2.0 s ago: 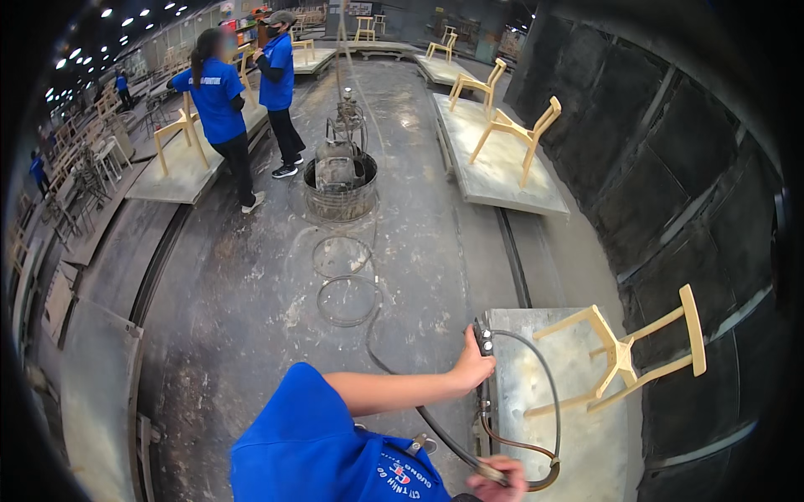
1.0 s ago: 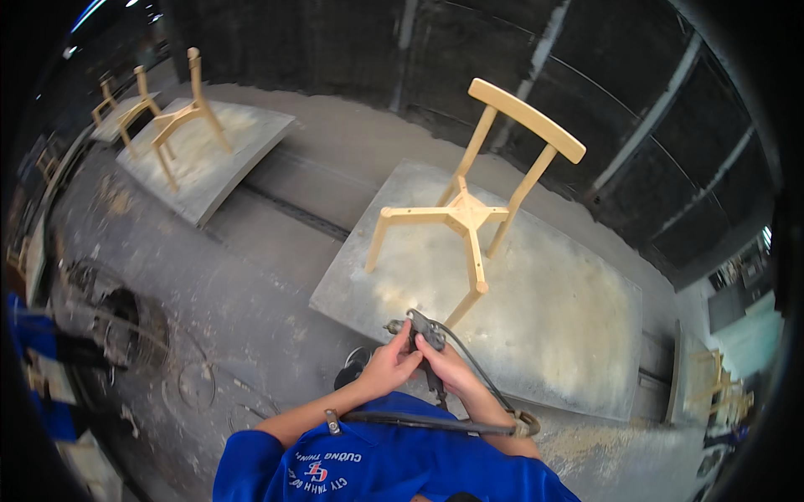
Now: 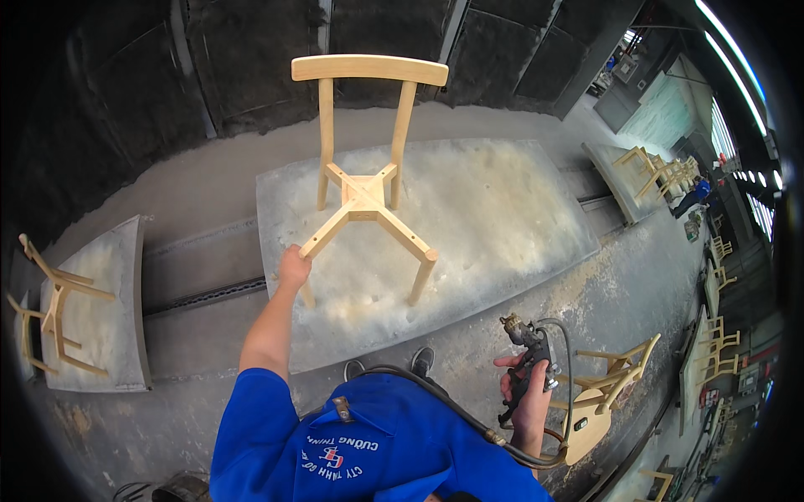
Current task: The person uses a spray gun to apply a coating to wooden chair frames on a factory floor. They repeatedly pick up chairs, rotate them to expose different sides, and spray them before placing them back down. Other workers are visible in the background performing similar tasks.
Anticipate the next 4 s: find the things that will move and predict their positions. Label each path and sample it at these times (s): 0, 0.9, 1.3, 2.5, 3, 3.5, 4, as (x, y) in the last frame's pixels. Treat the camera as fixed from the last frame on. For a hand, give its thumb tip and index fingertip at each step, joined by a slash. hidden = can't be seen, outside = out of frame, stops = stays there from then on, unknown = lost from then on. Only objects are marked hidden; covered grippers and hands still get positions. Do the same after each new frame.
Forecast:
metal spray gun: (531, 350) (555, 328) (542, 340) (579, 321) (564, 347) (529, 297) (522, 306)
wooden chair frame: (363, 195) (372, 189) (372, 162) (386, 158) (375, 156) (369, 139) (374, 140)
black spray hose: (455, 407) (472, 377) (479, 373) (512, 364) (494, 386) (461, 346) (440, 354)
left hand: (310, 258)/(301, 252) (332, 254)/(318, 257) (334, 196)/(318, 196) (326, 189)/(309, 191) (329, 180)/(313, 179) (354, 236)/(347, 232) (362, 245)/(356, 241)
right hand: (545, 358)/(518, 361) (565, 340)/(536, 336) (540, 348)/(523, 355) (592, 322)/(564, 331) (574, 343)/(555, 357) (543, 311)/(518, 314) (526, 316)/(510, 320)

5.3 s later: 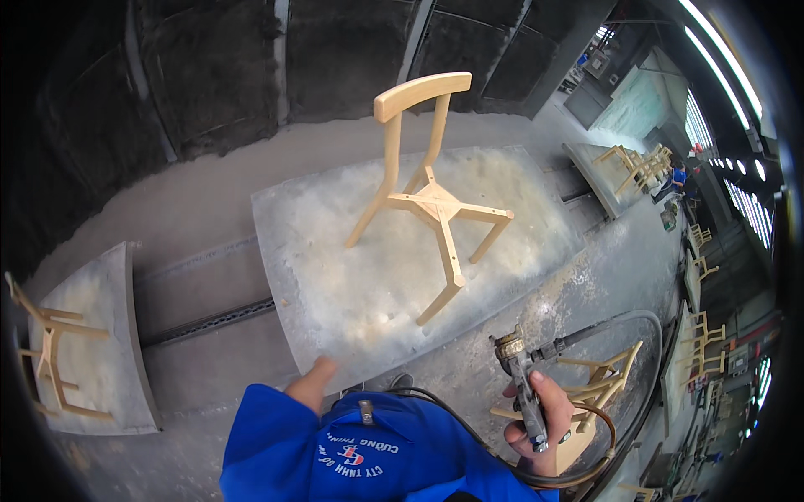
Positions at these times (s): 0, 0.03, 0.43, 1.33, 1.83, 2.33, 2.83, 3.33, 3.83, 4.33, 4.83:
metal spray gun: (521, 380) (521, 379) (510, 347) (320, 367) (137, 494) hidden hidden hidden hidden hidden hidden
wooden chair frame: (49, 351) (49, 351) (49, 351) (49, 351) (49, 351) (49, 351) (49, 351) (49, 351) (49, 351) (49, 351) (38, 338)
black spray hose: (465, 427) (464, 425) (429, 426) (320, 446) outside (181, 473) outside hidden hidden hidden hidden
left hand: (351, 355)/(344, 354) (338, 365)/(330, 365) (281, 404)/(285, 408) (290, 478)/(294, 478) outside (176, 479)/(169, 472) unknown
right hand: (487, 433)/(527, 372) (488, 429)/(528, 368) (499, 365)/(507, 337) (318, 361)/(317, 365) (129, 494)/(143, 490) unknown

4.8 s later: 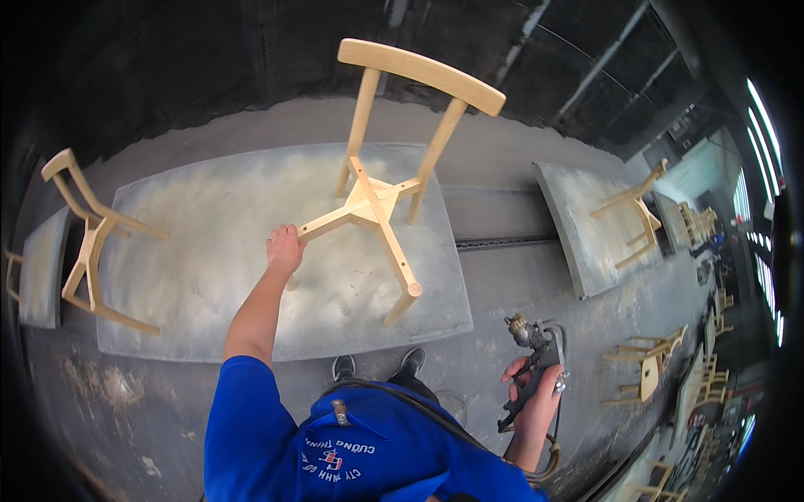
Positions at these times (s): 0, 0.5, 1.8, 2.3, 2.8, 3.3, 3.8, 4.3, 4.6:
metal spray gun: (536, 355) (541, 346) (395, 377) (379, 374) (488, 412) (515, 411) (505, 409) (495, 405) (515, 410)
wooden chair frame: (372, 200) (333, 243) (311, 240) (311, 240) (368, 234) (358, 194) (353, 183) (353, 179) (354, 174)
black spray hose: (440, 418) (437, 408) (343, 439) (345, 445) (410, 454) (439, 456) (426, 452) stops
left hand: (304, 243)/(292, 234) (298, 320)/(286, 322) (280, 385)/(284, 389) (340, 335)/(329, 316) (368, 318)/(353, 301) (319, 253)/(304, 241) (331, 285)/(321, 277) stops
right hand: (563, 360)/(529, 352) (569, 355)/(530, 344) (377, 414)/(393, 369) (368, 395)/(381, 357) (486, 426)/(482, 402) (526, 430)/(506, 398) (512, 422)/(496, 395) (484, 424)/(493, 396) (502, 430)/(514, 402)

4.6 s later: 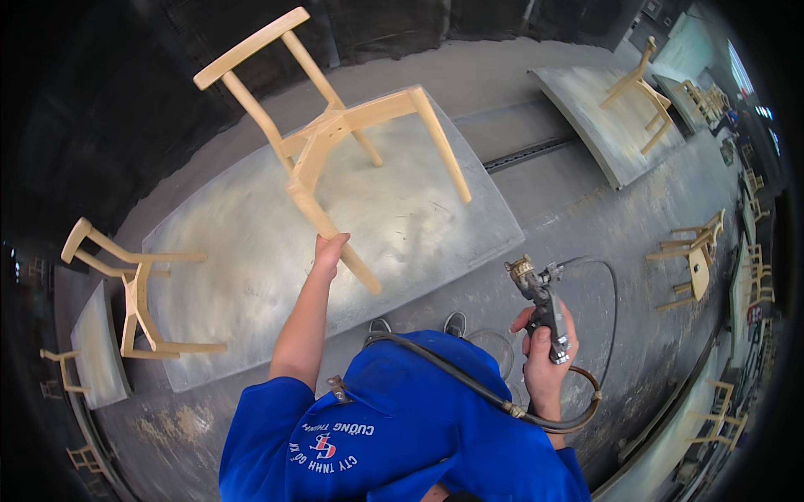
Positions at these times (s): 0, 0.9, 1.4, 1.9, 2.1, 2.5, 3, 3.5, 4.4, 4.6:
metal spray gun: (541, 299) (557, 333) (546, 334) (538, 342) (523, 334) (528, 355) (551, 330) (568, 334) (556, 360) (562, 351)
wooden chair frame: (327, 128) (334, 130) (368, 155) (385, 149) (385, 149) (388, 150) (355, 206) (334, 160) (345, 175) (338, 217)
black spray hose: (450, 368) (455, 377) (460, 372) (478, 382) (470, 388) (459, 393) (490, 374) (521, 371) (468, 405) (467, 405)
left hand: (348, 236)/(338, 232) (336, 219)/(309, 218) (376, 254)/(352, 248) (281, 207)/(275, 199) (261, 183)/(256, 184) (396, 210)/(386, 217) (371, 273)/(367, 276) (328, 201)/(329, 211) (234, 187)/(233, 185) (234, 254)/(228, 249)
right hand: (531, 324)/(539, 291) (564, 335)/(543, 336) (561, 334)/(531, 345) (563, 340)/(523, 361) (533, 333)/(516, 353) (537, 351)/(518, 358) (563, 326)/(539, 337) (588, 334)/(555, 354) (573, 362)/(544, 363) (579, 356)/(548, 354)

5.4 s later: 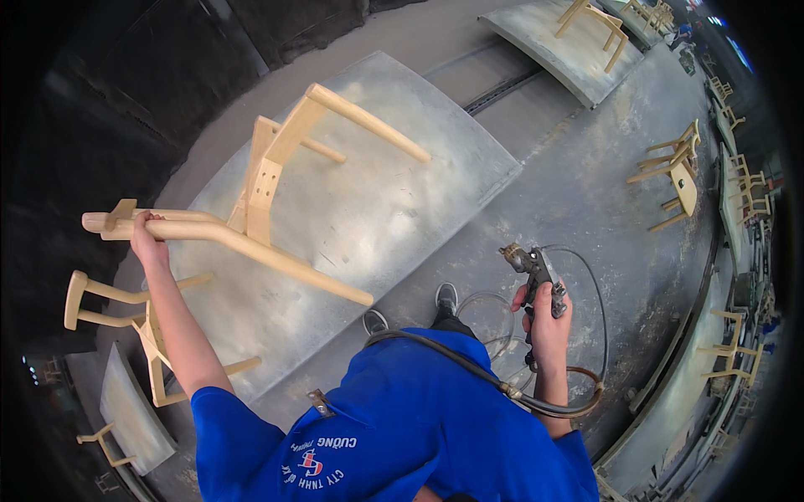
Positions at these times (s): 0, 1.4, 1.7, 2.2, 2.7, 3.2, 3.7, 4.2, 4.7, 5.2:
metal spray gun: (536, 274) (525, 272) (538, 297) (560, 332) (561, 311) (547, 340) (350, 432) (476, 320) (523, 294) (578, 241)
wooden chair frame: (260, 188) (234, 200) (250, 190) (313, 153) (291, 179) (266, 217) (276, 173) stops
black spray hose: (455, 358) (420, 359) (424, 371) (448, 379) (370, 371) (397, 420) (326, 473) (369, 418) (409, 402) (426, 375)
left hand: (146, 212)/(148, 213) (182, 226)/(179, 231) (253, 154)/(235, 155) (334, 196)/(321, 188) (269, 183)/(258, 175) (197, 167)/(192, 168) (250, 183)/(241, 182) (240, 185)/(230, 187) (239, 190)/(227, 193) (238, 192)/(225, 195)
right hand: (544, 279)/(530, 276) (556, 281)/(518, 279) (572, 308)/(527, 302) (587, 347)/(548, 336) (586, 320)/(552, 297) (591, 399)/(532, 320) outside/(381, 397) (509, 395)/(478, 281) (583, 351)/(511, 269) (625, 289)/(554, 242)

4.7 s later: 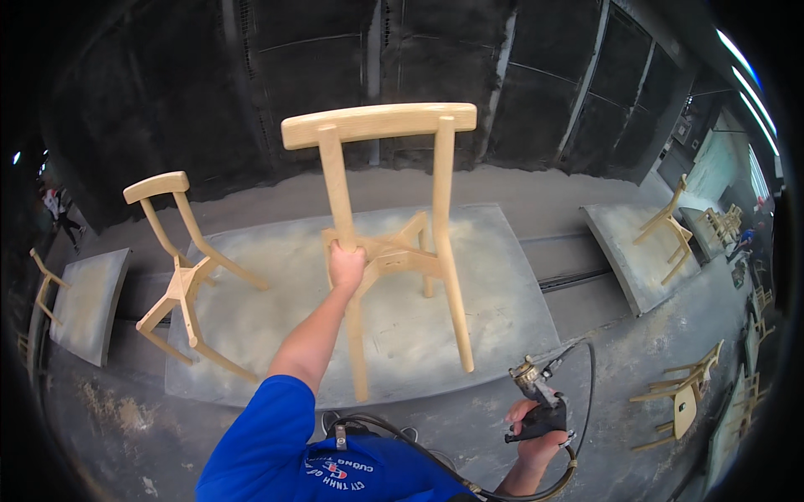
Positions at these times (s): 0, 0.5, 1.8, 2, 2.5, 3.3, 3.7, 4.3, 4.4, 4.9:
metal spray gun: (540, 402) (583, 385) (630, 386) (630, 409) (580, 461) (546, 447) (535, 442) (547, 461) (549, 469) (510, 493)
wooden chair frame: (391, 254) (390, 254) (382, 261) (381, 252) (389, 252) (392, 255) (385, 247) (404, 240) (423, 249) (434, 249)
black spray hose: (427, 452) (445, 441) (531, 426) (507, 439) (486, 476) (449, 458) (420, 445) (435, 465) (438, 463) (441, 488)
left hand: (358, 248)/(345, 243) (357, 249)/(343, 243) (349, 255)/(337, 250) (350, 246)/(338, 242) (358, 243)/(343, 243) (356, 159)/(347, 157) (335, 147)/(328, 148) (460, 224)/(455, 214) (489, 250)/(485, 235) (340, 334)/(338, 327)
right hand: (568, 441)/(536, 390) (604, 419)/(567, 385) (664, 393)/(615, 400) (663, 418)/(609, 424) (611, 460)/(576, 467) (577, 463)/(544, 438) (565, 452)/(518, 456) (569, 475)/(540, 464) (566, 484)/(540, 473) (525, 493)/(505, 492)

